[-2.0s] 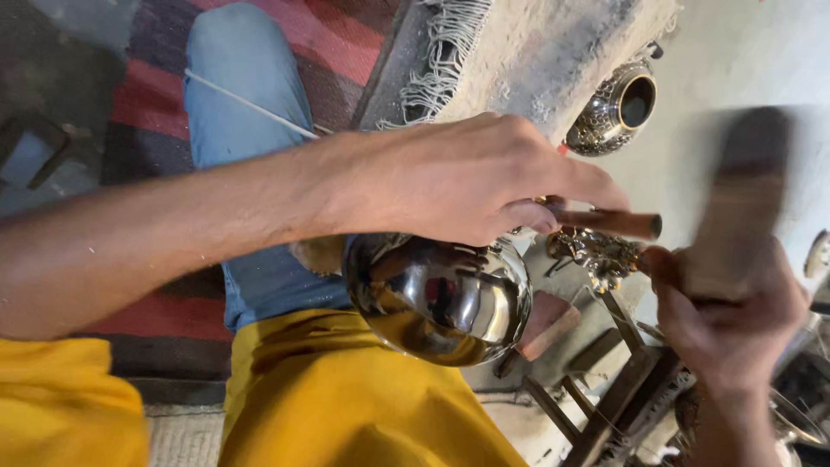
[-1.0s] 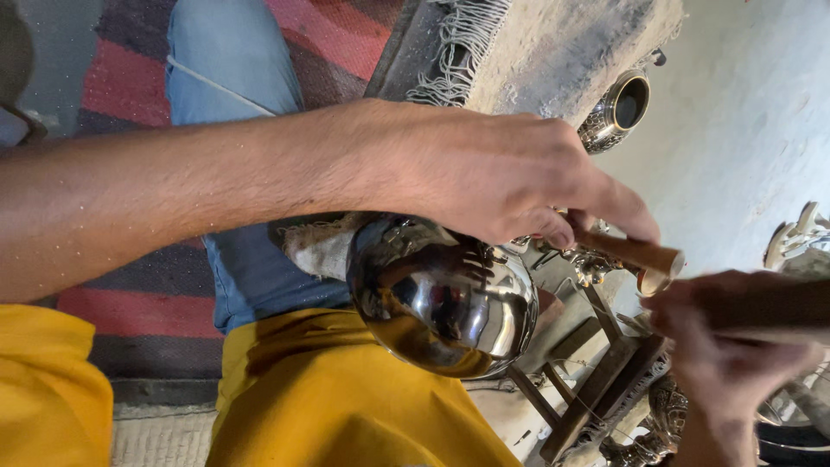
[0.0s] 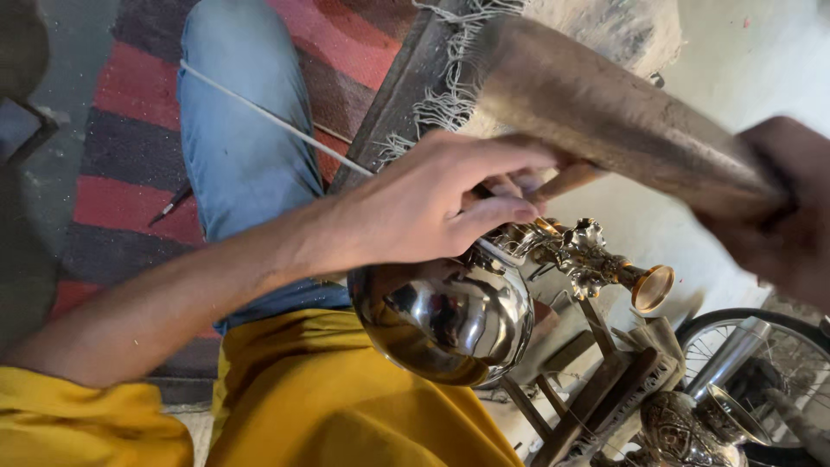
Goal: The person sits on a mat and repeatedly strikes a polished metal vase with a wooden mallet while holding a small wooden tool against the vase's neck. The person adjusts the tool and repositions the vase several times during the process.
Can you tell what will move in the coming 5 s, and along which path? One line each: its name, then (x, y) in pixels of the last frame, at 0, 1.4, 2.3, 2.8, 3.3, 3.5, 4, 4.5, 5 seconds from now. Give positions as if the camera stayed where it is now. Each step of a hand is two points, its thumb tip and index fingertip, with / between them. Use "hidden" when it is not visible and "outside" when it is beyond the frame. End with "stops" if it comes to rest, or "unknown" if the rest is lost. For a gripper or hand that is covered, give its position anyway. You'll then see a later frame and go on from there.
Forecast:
dark wooden mallet stick: (629, 119) (799, 244) (789, 351) (765, 211) outside outside (698, 144) outside (657, 20)
small wooden-handled chisel: (564, 182) (583, 207) (570, 276) (582, 229) (567, 221) (560, 206) (548, 169) (499, 137) (506, 150)
left hand: (532, 215)/(570, 171) (554, 235)/(640, 192) (531, 276)/(617, 292) (564, 249)/(678, 222) (561, 242)/(671, 232) (559, 239)/(662, 197) (545, 196)/(624, 138) (492, 171)/(508, 124) (513, 182)/(517, 126)
right hand: (689, 201)/(702, 198) (712, 252)/(723, 274) (652, 308)/(661, 318) (668, 292)/(695, 287) (703, 279)/(715, 277) (776, 254)/(771, 284) (717, 230)/(763, 205) (710, 148)/(744, 81) (699, 167)/(781, 96)

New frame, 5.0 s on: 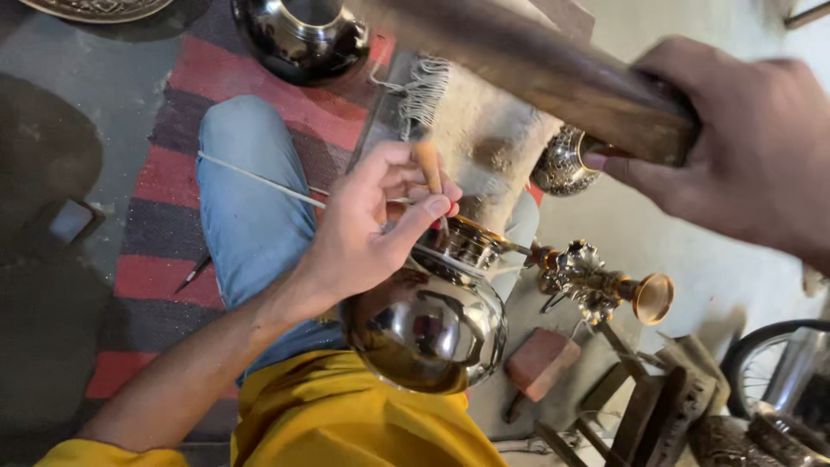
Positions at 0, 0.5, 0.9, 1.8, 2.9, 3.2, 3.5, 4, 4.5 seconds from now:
dark wooden mallet stick: (532, 67) (651, 289) (620, 289) (665, 249) (531, 161) (548, 154) (649, 154) (688, 234) (657, 253)
small wooden-handled chisel: (432, 179) (539, 216) (574, 260) (569, 250) (503, 233) (503, 228) (514, 233) (562, 240) (569, 264)
left hand: (441, 202)/(439, 160) (516, 242)/(543, 196) (538, 267)/(581, 250) (533, 263)/(570, 243) (499, 259)/(493, 225) (500, 256)/(499, 221) (511, 256)/(513, 216) (525, 255)/(568, 231) (524, 260)/(581, 254)
right hand: (600, 168)/(643, 104) (565, 301)/(584, 301) (525, 305)/(542, 300) (622, 253)/(633, 277) (629, 209)/(643, 218) (630, 211)/(646, 218) (632, 214)/(646, 220) (627, 252)/(642, 256) (626, 284)/(648, 291)

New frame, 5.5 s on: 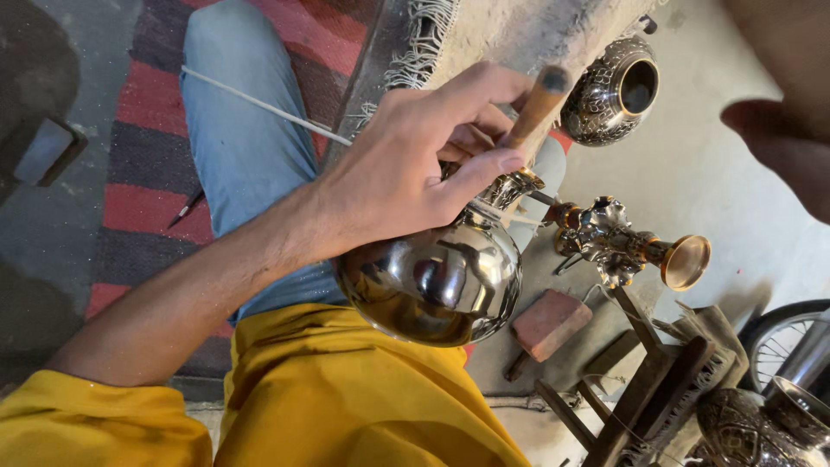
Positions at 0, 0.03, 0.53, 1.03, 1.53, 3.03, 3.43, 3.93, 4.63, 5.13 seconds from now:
dark wooden mallet stick: (788, 45) (690, 45) (601, 42) (727, 39) outside outside (537, 63) outside (827, 72) outside
small wooden-handled chisel: (529, 118) (529, 117) (515, 127) (556, 118) (602, 159) (485, 101) (487, 116) (537, 91) (563, 151) (498, 78)
left hand: (512, 159)/(529, 99) (509, 160)/(524, 102) (514, 163)/(514, 101) (532, 161)/(559, 99) (556, 176)/(641, 135) (483, 140)/(487, 71) (487, 141)/(494, 92) (516, 132)/(557, 76) (533, 169)/(608, 125) (488, 121)/(508, 58)
right hand: (689, 124)/(716, 124) (690, 124)/(716, 124) (701, 129)/(732, 123) (724, 152)/(755, 147) (738, 225)/(758, 231) (725, 86)/(752, 1) (738, 105)/(739, 27) (744, 133)/(798, 59) (715, 189)/(775, 162) (726, 89)/(756, 17)

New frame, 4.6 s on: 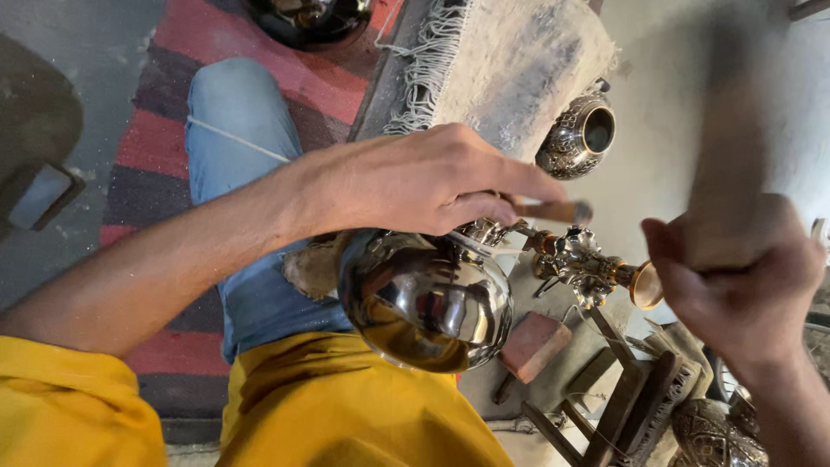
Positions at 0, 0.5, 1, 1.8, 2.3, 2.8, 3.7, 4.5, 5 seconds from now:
dark wooden mallet stick: (729, 149) (540, 86) (492, 39) (470, 24) (494, 74) (571, 260) (605, 277) (697, 251) (649, 141)
small wooden-handled chisel: (545, 210) (490, 150) (452, 149) (446, 150) (463, 151) (330, 152) (586, 240) (591, 232) (565, 201)
left hand: (522, 223)/(577, 192) (484, 183)/(497, 135) (461, 183)/(454, 153) (454, 174)/(451, 146) (469, 176)/(469, 135) (356, 140)/(318, 99) (538, 238)/(597, 233) (555, 239)/(606, 220) (545, 223)/(579, 183)
right hand: (660, 233)/(701, 213) (661, 159)/(677, 110) (646, 111)/(642, 58) (618, 108)/(616, 45) (655, 101)/(646, 58) (519, 331)/(525, 286) (519, 267)/(528, 270) (641, 254)/(650, 256) (643, 194)/(655, 204)

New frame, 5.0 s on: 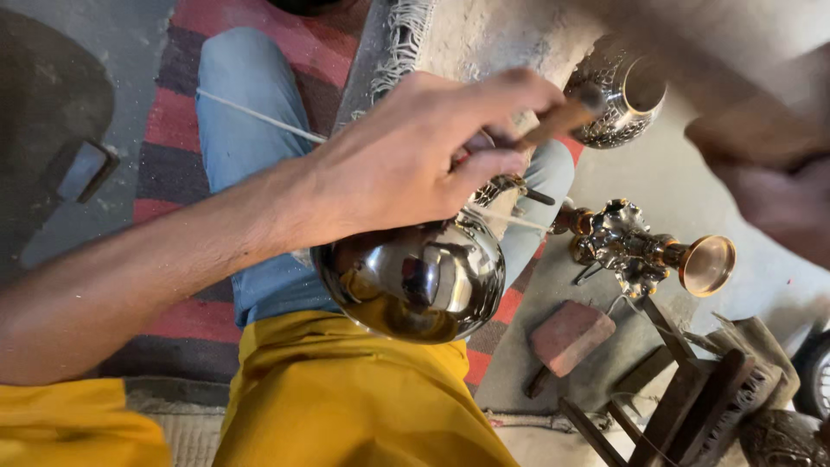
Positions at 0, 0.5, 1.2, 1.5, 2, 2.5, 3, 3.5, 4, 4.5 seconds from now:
dark wooden mallet stick: (700, 71) (642, 40) (577, 65) outside (797, 217) (732, 46) (586, 47) (561, 18) outside outside
small wooden-handled chisel: (551, 126) (497, 131) (524, 129) (586, 141) (590, 179) (546, 112) (479, 108) (469, 119) (494, 111) (567, 142)
left hand: (529, 160)/(566, 97) (487, 166)/(496, 112) (504, 171)/(509, 139) (542, 169)/(634, 108) (531, 171)/(621, 159) (510, 156)/(547, 102) (478, 147)/(486, 98) (470, 152)/(473, 109) (479, 145)/(498, 98) (511, 169)/(588, 119)
right hand: (693, 142)/(711, 155) (690, 114)/(713, 120) (705, 118)/(725, 122) (716, 169)/(730, 176) (682, 234)/(694, 254) (715, 167)/(757, 131) (739, 120)/(758, 60) (750, 109)/(781, 49) (754, 135)/(794, 77) (727, 231)/(749, 224)

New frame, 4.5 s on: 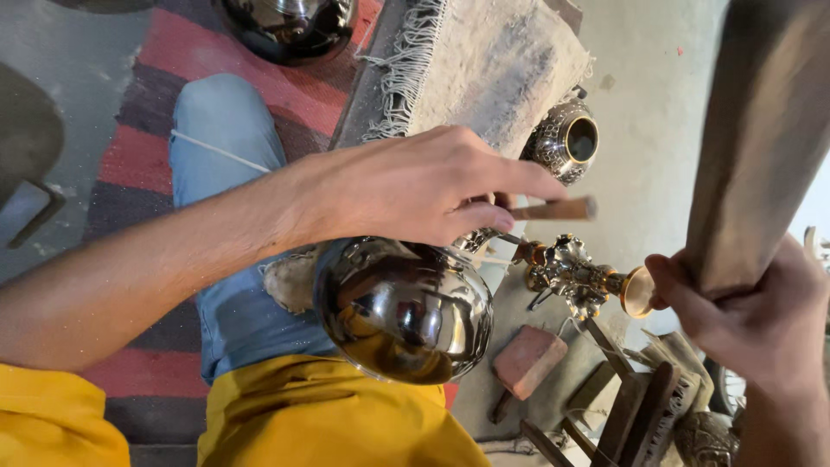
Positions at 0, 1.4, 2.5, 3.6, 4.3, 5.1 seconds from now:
dark wooden mallet stick: (759, 143) (518, 115) (582, 113) (607, 84) (502, 88) (497, 68)
small wooden-handled chisel: (547, 210) (460, 176) (508, 182) (473, 154) (432, 154) (446, 156)
left hand: (503, 230)/(563, 194) (462, 204)/(459, 180) (476, 216)/(511, 177) (469, 186)/(495, 134) (435, 186)/(432, 146) (446, 184)/(450, 147)
right hand: (660, 273)/(674, 268) (641, 160)/(642, 113) (661, 206)/(687, 162) (630, 160)/(648, 121) (654, 119)/(650, 76) (631, 141)/(663, 98)

